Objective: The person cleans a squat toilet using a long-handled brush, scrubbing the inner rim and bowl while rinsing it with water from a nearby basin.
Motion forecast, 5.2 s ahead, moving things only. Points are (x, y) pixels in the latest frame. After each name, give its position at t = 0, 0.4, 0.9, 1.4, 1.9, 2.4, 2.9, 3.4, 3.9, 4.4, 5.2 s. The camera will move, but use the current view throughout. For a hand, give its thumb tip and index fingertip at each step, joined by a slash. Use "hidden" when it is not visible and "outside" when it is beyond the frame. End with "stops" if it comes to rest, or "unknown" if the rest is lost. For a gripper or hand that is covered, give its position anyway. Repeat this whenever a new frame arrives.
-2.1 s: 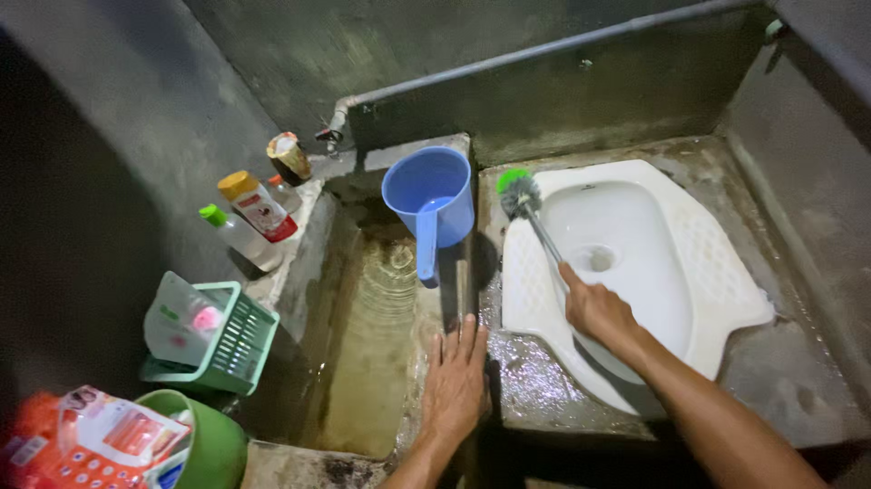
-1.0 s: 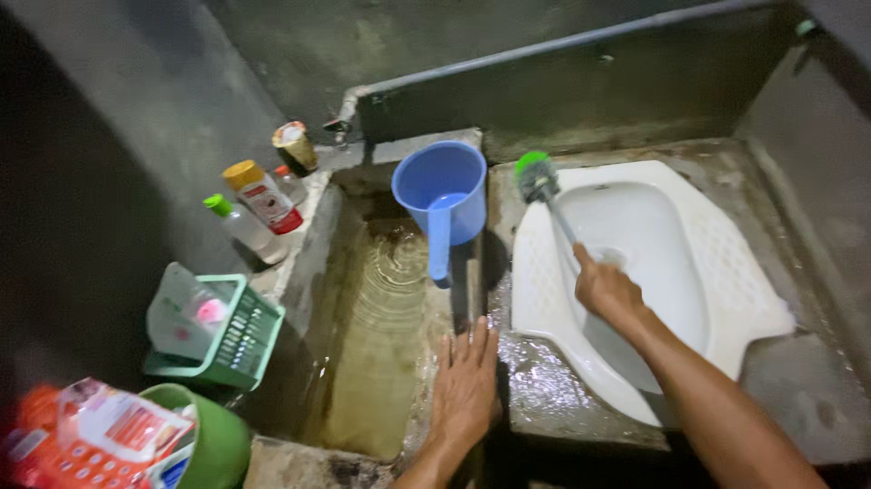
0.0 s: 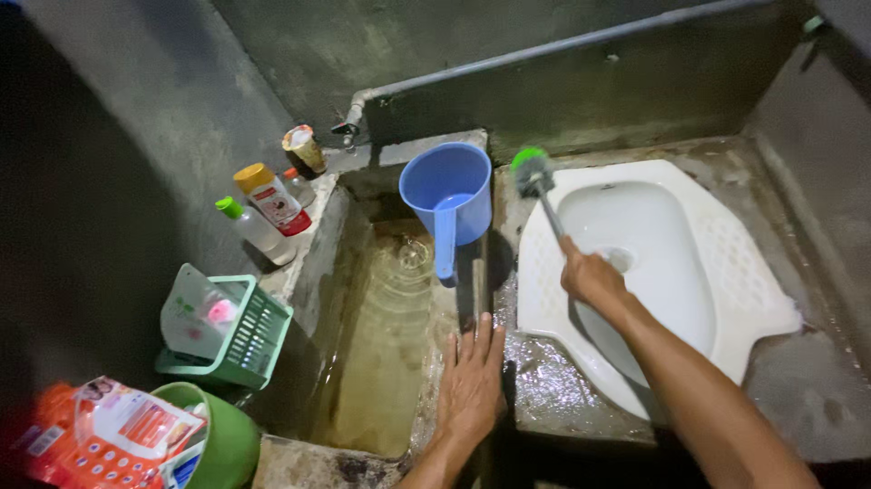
long-handled toilet brush with green and grey bristles: (550, 213) (553, 225) (552, 262) (544, 216) (542, 214) (539, 260) (533, 215) (549, 265) (543, 226) (545, 251) (528, 227)
right hand: (573, 264)/(566, 237) (587, 278)/(576, 247) (599, 330)/(586, 291) (569, 266)/(561, 240) (568, 260)/(561, 237) (582, 327)/(575, 292) (562, 271)/(554, 242) (599, 321)/(582, 286) (551, 254)/(553, 244) (578, 288)/(560, 279) (531, 256)/(527, 252)

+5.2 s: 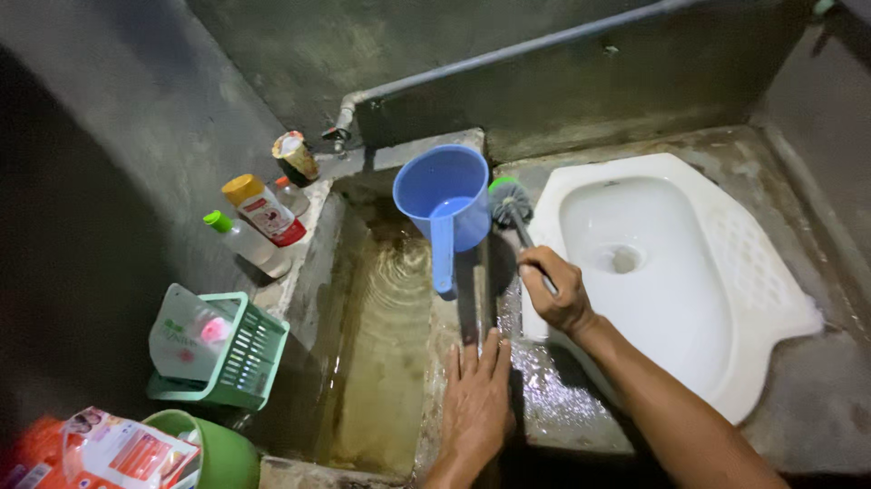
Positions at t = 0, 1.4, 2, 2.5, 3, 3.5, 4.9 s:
long-handled toilet brush with green and grey bristles: (524, 236) (545, 204) (549, 225) (547, 262) (582, 232) (595, 223) (577, 255)
left hand: (497, 403)/(499, 342) (500, 394)/(506, 339) (497, 399)/(502, 340) (493, 394)/(500, 337) (497, 391)/(500, 336) stops
right hand: (529, 267)/(524, 262) (541, 244)/(534, 240) (549, 281)/(535, 278) (560, 344)/(549, 341) (618, 298)/(612, 275) (623, 284)/(617, 253) (620, 318)/(607, 284)

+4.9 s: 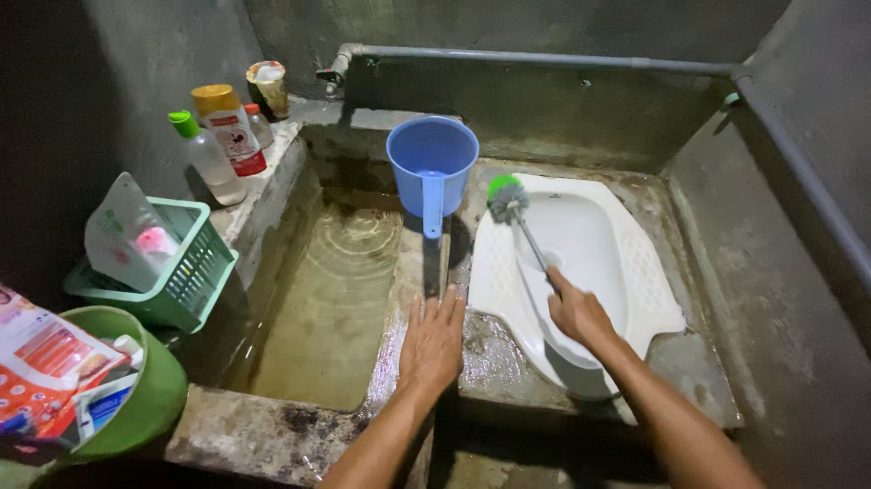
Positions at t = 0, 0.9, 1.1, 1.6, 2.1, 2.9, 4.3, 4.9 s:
long-handled toilet brush with green and grey bristles: (529, 238) (540, 332) (532, 297) (534, 346) (526, 290) (544, 325) (552, 317) (548, 299)
right hand: (554, 297)/(547, 268) (603, 428)/(592, 380) (582, 378)/(576, 342) (602, 452)/(589, 393) (566, 367)/(557, 329) (602, 430)/(591, 378) (610, 415)/(606, 379) (594, 384)/(589, 349)

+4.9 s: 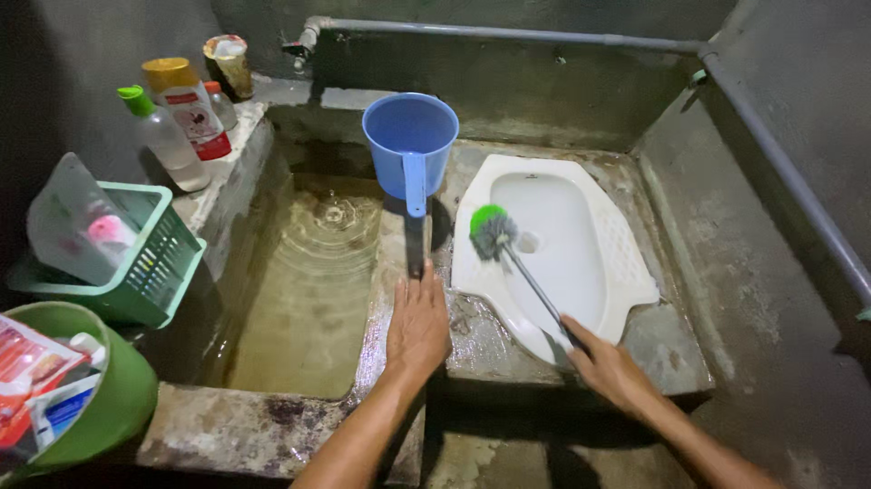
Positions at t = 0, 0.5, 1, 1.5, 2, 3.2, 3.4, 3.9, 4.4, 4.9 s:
long-handled toilet brush with green and grey bristles: (527, 274) (517, 270) (542, 322) (531, 305) (513, 249) (517, 232) (518, 216) (523, 301) (542, 326) (506, 258)
right hand: (573, 354)/(567, 320) (558, 348)/(556, 313) (607, 423)/(601, 383) (589, 401)/(582, 361) (543, 319)/(542, 287) (543, 292)/(542, 264) (535, 272)/(531, 245) (583, 389)/(577, 353) (597, 410)/(590, 363) (542, 327)/(536, 294)

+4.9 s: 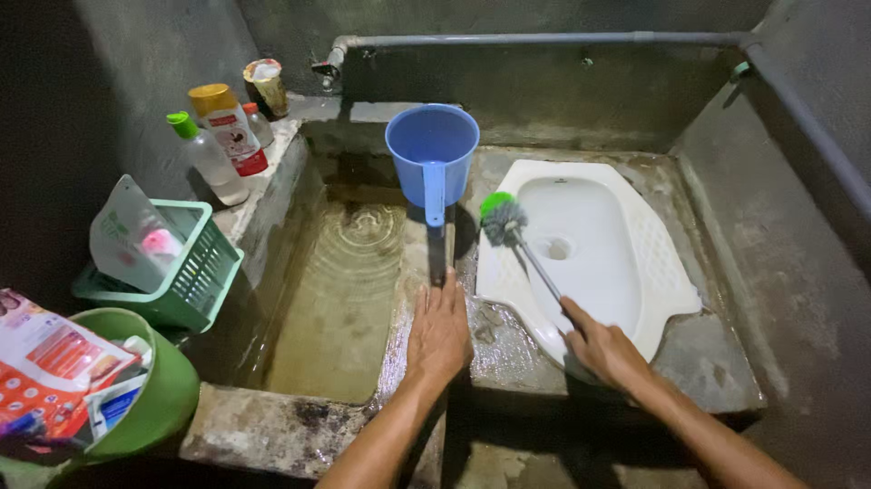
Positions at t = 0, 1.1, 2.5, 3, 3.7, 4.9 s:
long-handled toilet brush with green and grey bristles: (535, 262) (535, 290) (491, 196) (490, 177) (513, 207) (507, 263)
right hand: (572, 333)/(566, 299) (598, 378)/(590, 338) (507, 245)/(506, 224) (509, 222)/(504, 198) (546, 273)/(538, 243) (550, 339)/(541, 305)

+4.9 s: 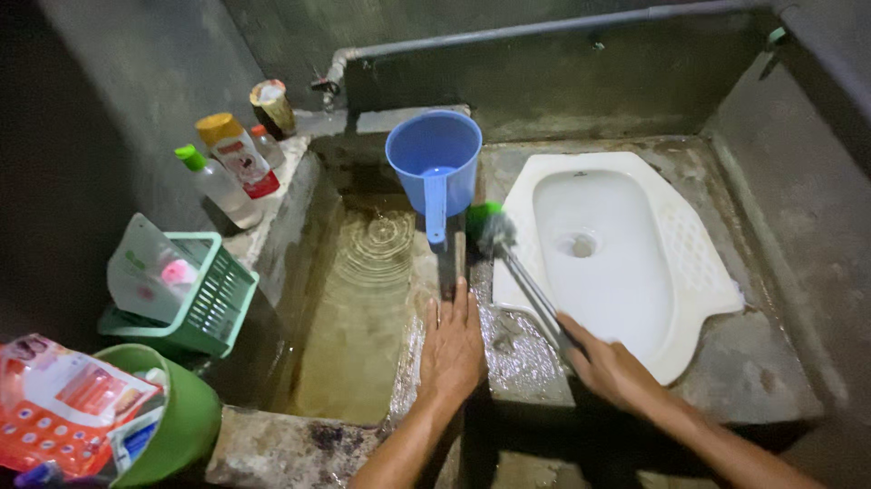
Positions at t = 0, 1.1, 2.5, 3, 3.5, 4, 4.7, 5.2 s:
long-handled toilet brush with green and grey bristles: (524, 276) (539, 313) (628, 327) (657, 352) (642, 339) (605, 256) (608, 227) (606, 250)
left hand: (463, 342)/(465, 293) (466, 354)/(467, 298) (499, 350)/(485, 300) (578, 342)/(552, 311) (577, 347)/(553, 316) stops
right hand: (573, 354)/(562, 317) (598, 389)/(585, 348) (679, 415)/(671, 375) (720, 444)/(710, 384) (694, 422)/(685, 382) (624, 305)/(623, 273) (628, 277)/(628, 251) (630, 306)/(630, 279)

